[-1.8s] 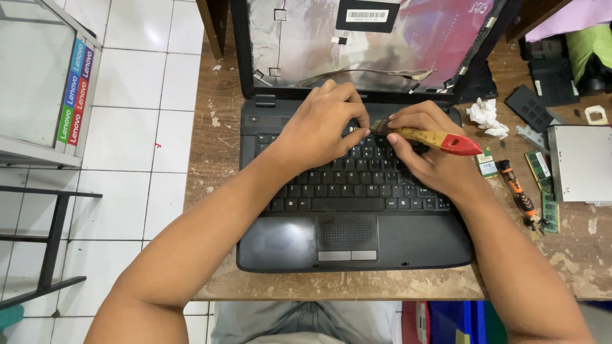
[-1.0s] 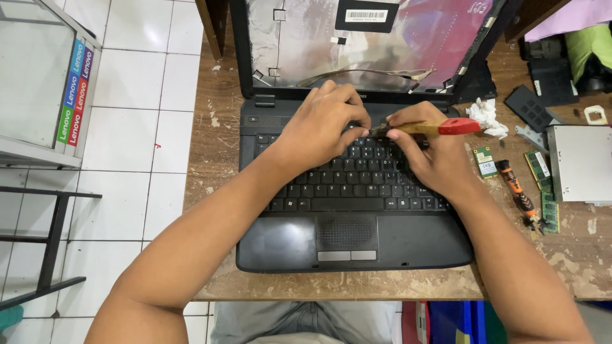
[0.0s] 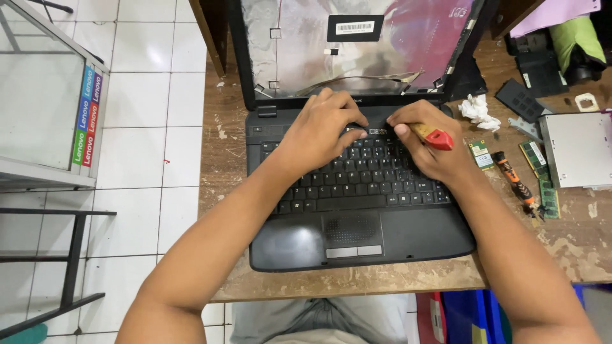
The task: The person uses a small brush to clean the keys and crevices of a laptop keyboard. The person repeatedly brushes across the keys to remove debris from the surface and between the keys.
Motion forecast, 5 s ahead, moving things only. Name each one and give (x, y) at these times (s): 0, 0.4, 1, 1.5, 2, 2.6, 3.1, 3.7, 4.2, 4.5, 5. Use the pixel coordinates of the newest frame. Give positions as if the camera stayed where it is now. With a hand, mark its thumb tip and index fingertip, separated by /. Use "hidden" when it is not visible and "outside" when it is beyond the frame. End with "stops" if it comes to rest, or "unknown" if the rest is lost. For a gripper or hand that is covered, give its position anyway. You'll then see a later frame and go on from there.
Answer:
small wooden brush with red-tipped handle: (424, 132) (463, 80) (407, 93) (395, 101) (397, 103) (395, 114) (391, 118) (407, 111) (389, 120) stops
left hand: (360, 132)/(361, 127) (358, 130)/(358, 127) (353, 132)/(357, 129) (352, 131)/(355, 127) (352, 130)/(357, 127) (353, 140)/(355, 136) stops
right hand: (395, 121)/(389, 124) (422, 84)/(413, 97) (374, 97)/(380, 104) (363, 118)/(371, 117) (366, 113)/(373, 111) (369, 126)/(375, 122) (368, 135)/(376, 131) (373, 123)/(384, 125) (364, 133)/(373, 127) stops

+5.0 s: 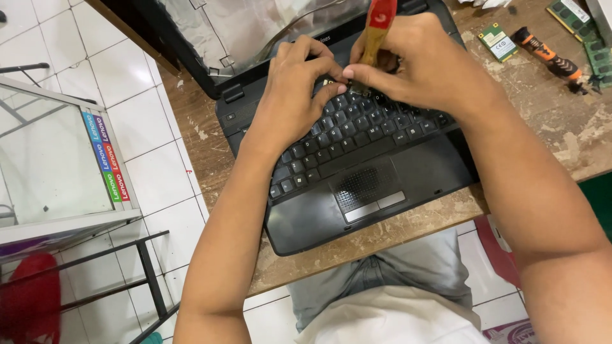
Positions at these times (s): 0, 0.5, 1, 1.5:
small wooden brush with red-tipped handle: (373, 45) (386, 34) stops
left hand: (344, 89)/(341, 84) (335, 78)/(333, 75) stops
right hand: (346, 72)/(356, 63) (349, 54)/(362, 51) (352, 53)/(358, 44) (355, 50)/(360, 44)

